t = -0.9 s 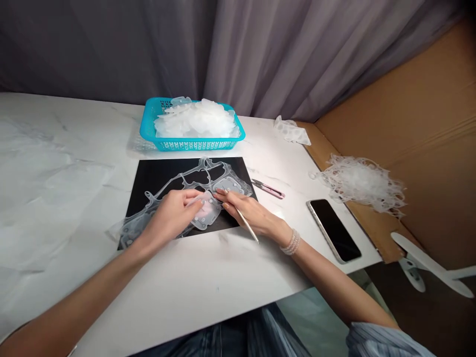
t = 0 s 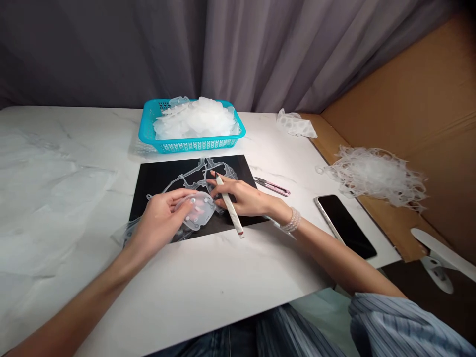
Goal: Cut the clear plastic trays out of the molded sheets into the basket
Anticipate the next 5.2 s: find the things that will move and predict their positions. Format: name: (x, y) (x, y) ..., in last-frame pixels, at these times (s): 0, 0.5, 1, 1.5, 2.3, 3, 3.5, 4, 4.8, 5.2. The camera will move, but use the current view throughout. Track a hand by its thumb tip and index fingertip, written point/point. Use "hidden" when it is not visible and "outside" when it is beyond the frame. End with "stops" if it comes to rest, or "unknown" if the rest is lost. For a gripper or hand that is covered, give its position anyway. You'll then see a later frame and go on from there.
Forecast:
white-handled cutting knife: (229, 205) (233, 199) (233, 196) (251, 230) (262, 203) (238, 238) (262, 206) (250, 213) (224, 195) (239, 179)
clear molded plastic sheet: (192, 188) (197, 190) (200, 181) (192, 183) stops
clear plastic tray: (198, 210) (205, 191) (208, 207) (190, 215) (198, 215) (198, 203) (198, 208) (199, 211) (180, 199) (193, 175)
left hand: (202, 197)/(203, 194) (218, 199)/(204, 203) (230, 208)/(229, 214) (208, 206)/(210, 200) (190, 189)/(207, 190) (176, 181)/(208, 185) (177, 183)/(212, 191) (180, 186)/(213, 194) (167, 195)/(180, 191) (154, 187)/(167, 173)
right hand: (218, 203)/(212, 204) (218, 196)/(217, 199) (224, 194)/(221, 197) (212, 212)/(207, 211) (214, 199)/(216, 212) (210, 211)/(203, 212) (226, 180)/(217, 187) (209, 197)/(209, 210) (177, 184)/(186, 192) (195, 164)/(202, 171)

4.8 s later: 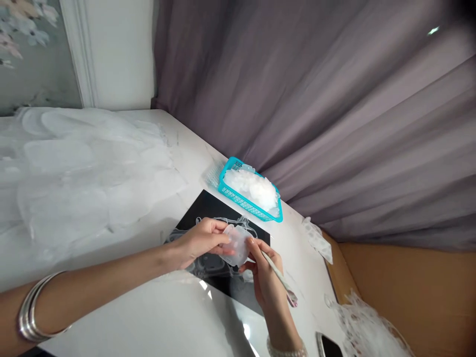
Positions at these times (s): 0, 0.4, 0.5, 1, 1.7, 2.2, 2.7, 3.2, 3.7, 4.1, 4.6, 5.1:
white-handled cutting knife: (277, 272) (290, 267) (293, 253) (263, 207) (279, 251) (270, 253) (298, 270) (258, 262) (256, 269) (253, 268) (252, 288) (229, 305)
clear molded plastic sheet: (219, 253) (219, 253) (219, 253) (219, 253) (233, 250) (228, 250) (233, 246) (220, 238) (220, 237) (222, 238) (224, 240) (230, 236)
clear plastic tray: (236, 245) (249, 232) (256, 219) hidden hidden hidden hidden hidden hidden hidden hidden hidden
clear plastic tray: (210, 262) (210, 262) (210, 262) (210, 262) (219, 255) (220, 255) (235, 249) (224, 241) (224, 239) (223, 239) (224, 243) (230, 239)
clear plastic tray: (251, 257) (251, 257) (251, 257) (251, 257) (260, 247) (258, 247) (258, 244) (259, 240) (256, 239) (257, 240) (258, 241) (261, 241)
left hand: (237, 238)/(244, 241) (226, 223)/(233, 217) (223, 218)/(231, 213) (209, 207)/(209, 208) (214, 220)/(212, 222) (211, 218)/(208, 224) (208, 260)/(220, 259) (202, 263)/(211, 261) (200, 269)/(218, 261) (199, 269)/(217, 263) (201, 269)/(213, 265) (203, 267)/(215, 258)
right hand: (247, 236)/(241, 242) (264, 231)/(259, 235) (271, 219)/(263, 223) (258, 194)/(261, 190) (276, 243)/(275, 244) (264, 248)/(266, 251) (289, 249)/(268, 244) (246, 248)/(233, 249) (229, 255)/(226, 251) (226, 255)/(222, 250) (227, 265)/(219, 262) (222, 261)/(215, 251)

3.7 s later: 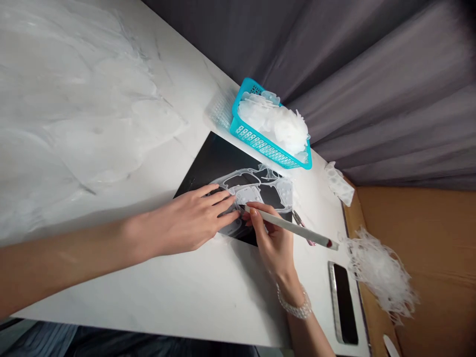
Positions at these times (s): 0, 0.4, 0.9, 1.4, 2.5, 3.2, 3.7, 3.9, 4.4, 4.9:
white-handled cutting knife: (287, 225) (283, 224) (283, 246) (255, 259) (362, 233) (312, 234) (326, 247) (332, 253) (340, 249) (354, 272)
clear molded plastic sheet: (242, 193) (242, 193) (245, 195) (254, 190) (278, 202) (292, 207) stops
clear plastic tray: (248, 196) (246, 195) (248, 200) (255, 195) (373, 228) (319, 250) (308, 224) (297, 223) (303, 233) (356, 220)
left hand: (218, 224)/(238, 215) (218, 224)/(236, 217) (219, 225)/(232, 219) (222, 222)/(233, 211) (240, 221)/(251, 214) (288, 224)/(277, 216) (283, 198)/(275, 190) (269, 191)/(272, 193) (266, 197)/(273, 199) (261, 188)/(261, 193)
right hand: (253, 211)/(247, 206) (248, 210)/(242, 205) (250, 221)/(240, 218) (243, 217)/(234, 206) (344, 217)/(333, 209) (290, 214)/(310, 224) unknown

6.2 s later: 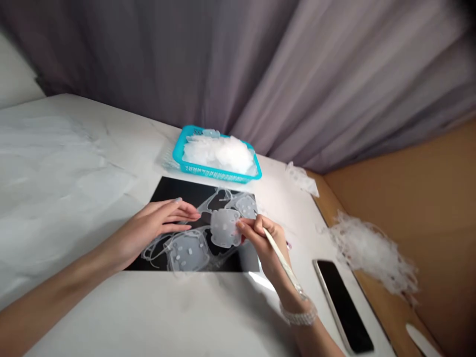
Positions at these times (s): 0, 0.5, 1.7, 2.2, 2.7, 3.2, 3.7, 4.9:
white-handled cutting knife: (281, 258) (230, 160) (230, 253) (241, 272) (238, 278) (249, 268) (248, 265) (300, 249)
clear molded plastic sheet: (210, 230) (210, 230) (197, 218) (202, 219) (200, 220) (205, 219) (196, 223) (218, 263)
clear plastic tray: (225, 227) (215, 155) hidden hidden hidden hidden hidden hidden
clear plastic tray: (245, 206) (245, 206) (241, 206) (245, 206) (241, 207) (242, 208) (239, 208) (237, 224)
left hand: (185, 197)/(195, 213) (176, 204)/(165, 215) (167, 218)/(164, 225) (162, 228)/(157, 237) (179, 222)/(183, 216) (199, 227)/(204, 203) (168, 223)/(164, 227) unknown
right hand: (241, 220)/(264, 234) (223, 153)/(230, 159) (223, 237)/(222, 236) (246, 248)/(231, 255) (233, 254)/(230, 263) (242, 245)/(243, 252) (227, 239)/(244, 248) (259, 234)/(276, 224)

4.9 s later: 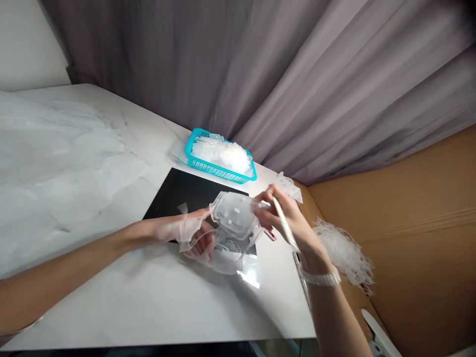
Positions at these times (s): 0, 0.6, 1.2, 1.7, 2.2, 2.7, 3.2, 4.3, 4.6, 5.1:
white-handled cutting knife: (283, 222) (229, 193) (256, 259) (245, 210) (233, 208) (234, 218) (230, 224) (292, 199) (252, 253) (245, 217)
clear molded plastic sheet: (222, 233) (221, 211) (225, 217) (217, 219) (214, 217) (211, 217) (212, 218) (227, 216) (229, 219) (229, 219)
clear plastic tray: (234, 213) (218, 194) (218, 199) (215, 199) (216, 196) (215, 197) (215, 196) (252, 186) (210, 201) (214, 205)
right hand: (256, 212)/(269, 206) (229, 186)/(228, 183) (252, 244)/(250, 252) (226, 196)/(217, 194) (212, 200)/(203, 201) (214, 206)/(207, 210) (213, 208)/(206, 200) (277, 187)/(269, 180) (223, 219)/(208, 210) (226, 199)/(242, 203)

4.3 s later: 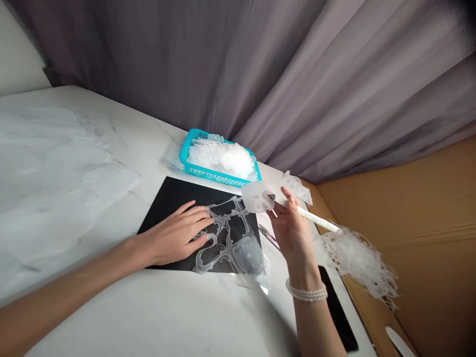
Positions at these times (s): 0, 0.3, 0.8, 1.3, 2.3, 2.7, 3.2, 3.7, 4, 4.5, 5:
white-handled cutting knife: (306, 214) (262, 301) (251, 238) (259, 221) (263, 227) (264, 245) (271, 227) (268, 228) (265, 238) (217, 171) (288, 279)
clear molded plastic sheet: (229, 238) (232, 252) (232, 252) (232, 252) (232, 252) (232, 252) (232, 252) (232, 252) (232, 252) (232, 252) (246, 252)
clear plastic tray: (257, 197) (208, 223) (214, 225) (201, 213) (207, 219) (230, 205) (214, 213) (216, 217) (218, 215) (211, 149) hidden
left hand: (211, 233)/(219, 225) (219, 205)/(225, 216) (222, 223)/(220, 228) (206, 197)/(209, 198) (195, 195)/(210, 203) (197, 195)/(209, 202) (199, 197)/(214, 206) (199, 198)/(215, 207) (199, 201)/(211, 206) (203, 208)/(209, 207) (233, 233)/(238, 227)
right hand: (287, 199)/(277, 189) (224, 250)/(205, 239) (228, 216)/(246, 221) (246, 202)/(257, 213) (228, 218)/(246, 220) (233, 213)/(253, 221) (245, 205)/(257, 214) (236, 209)/(251, 219) (232, 214)/(250, 225) (221, 158)/(224, 161) (273, 251)/(286, 263)

